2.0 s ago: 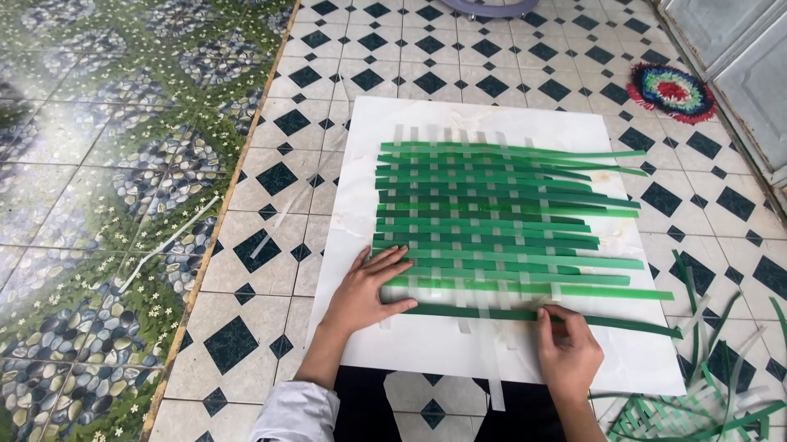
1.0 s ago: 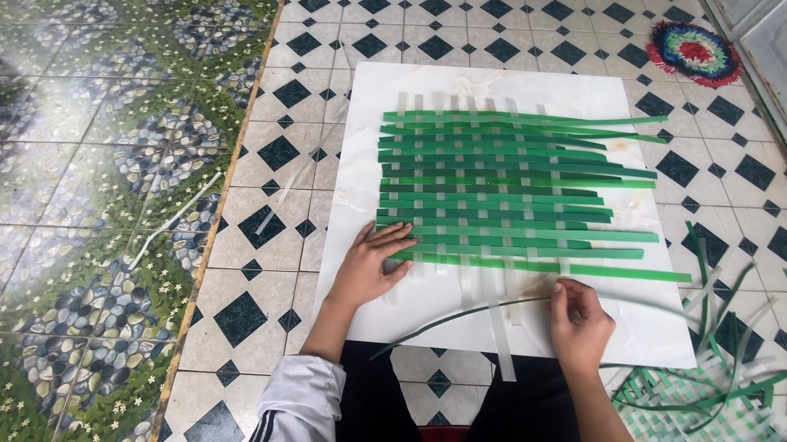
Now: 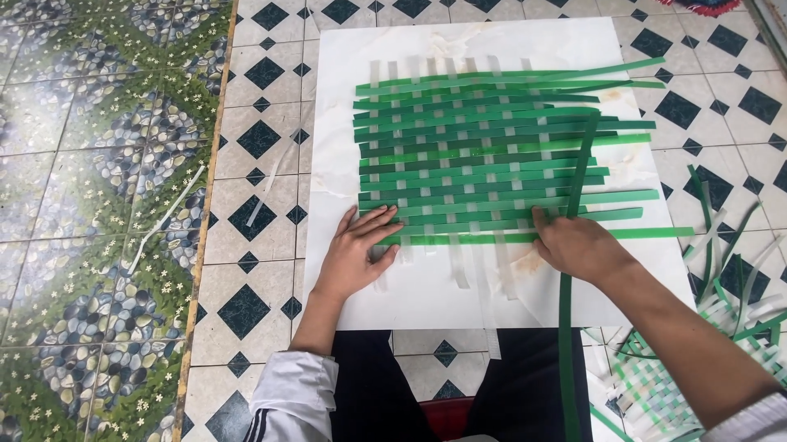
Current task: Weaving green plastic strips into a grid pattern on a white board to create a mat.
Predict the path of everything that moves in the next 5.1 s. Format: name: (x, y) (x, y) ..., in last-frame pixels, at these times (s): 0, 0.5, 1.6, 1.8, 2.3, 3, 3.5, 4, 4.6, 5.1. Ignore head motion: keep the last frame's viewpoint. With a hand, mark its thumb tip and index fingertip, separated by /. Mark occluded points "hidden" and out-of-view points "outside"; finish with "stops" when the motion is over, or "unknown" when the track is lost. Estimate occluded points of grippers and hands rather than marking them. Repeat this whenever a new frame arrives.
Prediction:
dark green plastic strip: (566, 282) (576, 277) (578, 277) (577, 277) (577, 274) (577, 270) (576, 268) (575, 269) stops
left hand: (397, 248)/(405, 227) (397, 245)/(403, 226) (308, 215)/(332, 184) (317, 214)/(335, 182) (390, 253)/(401, 218) (393, 251)/(400, 218) stops
right hand: (542, 244)/(542, 222) (546, 241)/(565, 250) (541, 242)/(540, 218) stops

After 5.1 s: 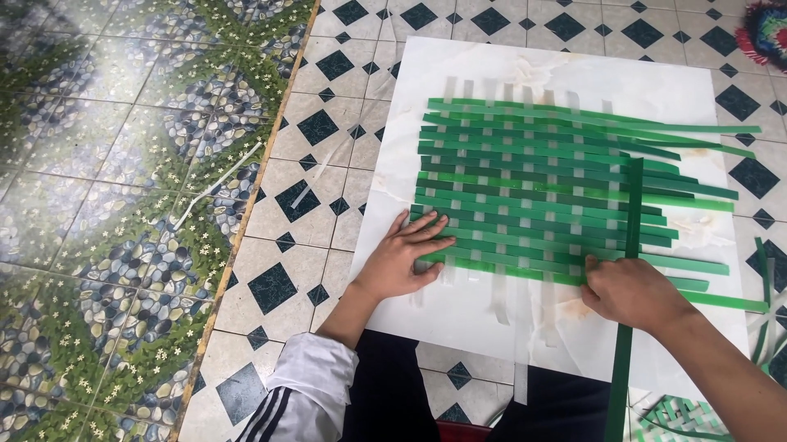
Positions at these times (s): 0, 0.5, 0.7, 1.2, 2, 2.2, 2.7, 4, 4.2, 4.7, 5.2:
right hand: (590, 286)/(595, 267) (589, 283)/(594, 267) (587, 284)/(593, 275) (589, 286)/(598, 289) (590, 289)/(605, 297) (591, 287)/(601, 293) (590, 288)/(595, 280) (592, 285)/(599, 286) (593, 284)/(602, 289) (591, 290)/(605, 302) (595, 288)/(608, 305)

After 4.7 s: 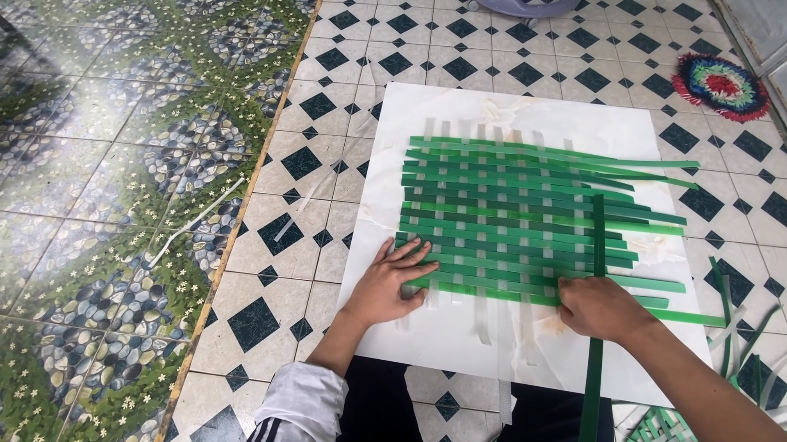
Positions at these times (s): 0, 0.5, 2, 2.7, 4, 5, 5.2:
dark green plastic strip: (596, 344) (595, 345) (596, 345) (596, 344) (611, 352) (552, 364) (609, 325)
left hand: (425, 295)/(440, 268) (424, 292)/(441, 267) (427, 289)/(439, 263) (425, 289)/(438, 267) (405, 309)/(411, 271) (509, 433)/(528, 424) outside
right hand: (565, 307)/(578, 318) (568, 305)/(580, 320) (565, 303)/(572, 306) (565, 302)/(564, 290) (596, 315)/(591, 310) (521, 409)/(484, 394) (522, 422)/(489, 406)

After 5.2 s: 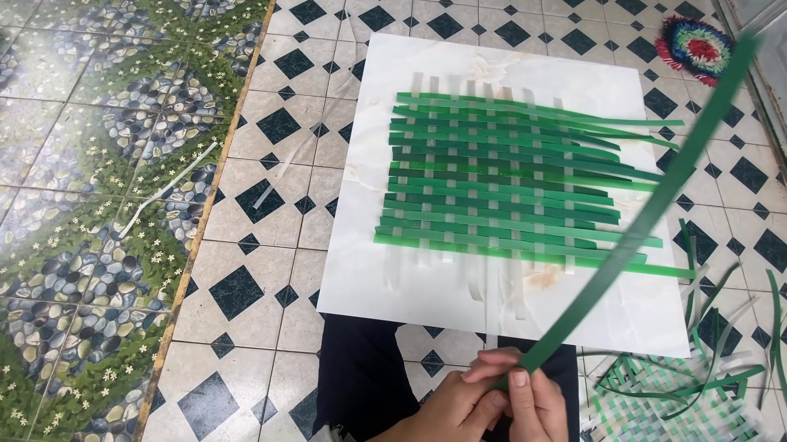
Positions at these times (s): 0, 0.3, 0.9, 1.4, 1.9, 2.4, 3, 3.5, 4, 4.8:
dark green plastic strip: (603, 276) (668, 387) (645, 315) (635, 380) (562, 417) (593, 383) (524, 396) (527, 402) (519, 401) (626, 390)
left hand: (509, 394)/(515, 399) (511, 401)/(512, 419) (505, 394)/(510, 411) (491, 371)/(480, 390) (493, 363)/(477, 387) (508, 390)/(495, 386) (505, 400)/(479, 387) (502, 412)/(470, 393) (497, 407)/(470, 391) (472, 368)/(451, 368)
right hand: (517, 370)/(484, 357) (620, 401)/(577, 367) (565, 356)/(531, 353) (548, 373)/(520, 363) (533, 418)/(507, 389) (571, 372)/(539, 365) (520, 396)/(512, 386) (526, 395)/(516, 386) (524, 393)/(507, 386) (582, 392)/(571, 370)

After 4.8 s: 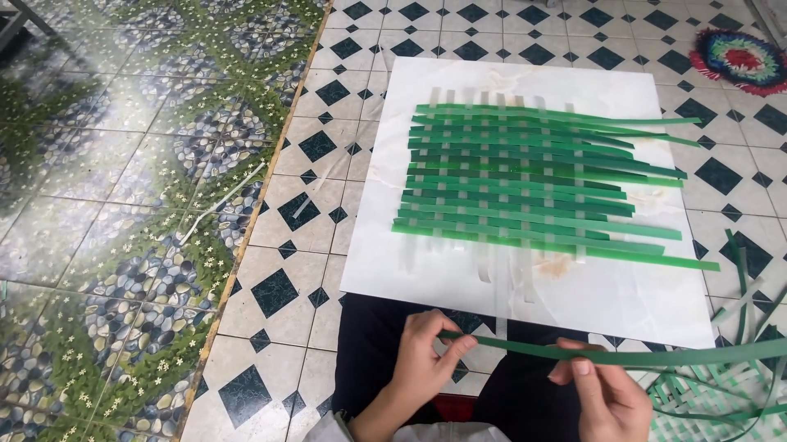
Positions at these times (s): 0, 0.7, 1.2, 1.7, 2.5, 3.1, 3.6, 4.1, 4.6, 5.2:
dark green plastic strip: (621, 359) (578, 338) (548, 343) (548, 372) (537, 377) (510, 429) (507, 429) (507, 431) stops
left hand: (474, 339)/(455, 340) (398, 303)/(399, 295) (398, 294)/(393, 271) (409, 299)/(397, 269) (403, 296)/(406, 274) (453, 330)/(469, 308) (457, 333)/(477, 310) stops
right hand: (578, 361)/(568, 341) (621, 346)/(606, 342) (618, 340)/(588, 336) outside/(671, 371) (734, 400)/(655, 394) (543, 365)/(567, 412) (526, 368)/(553, 414) (523, 369)/(552, 415) (528, 363)/(553, 415) (519, 366)/(550, 418)

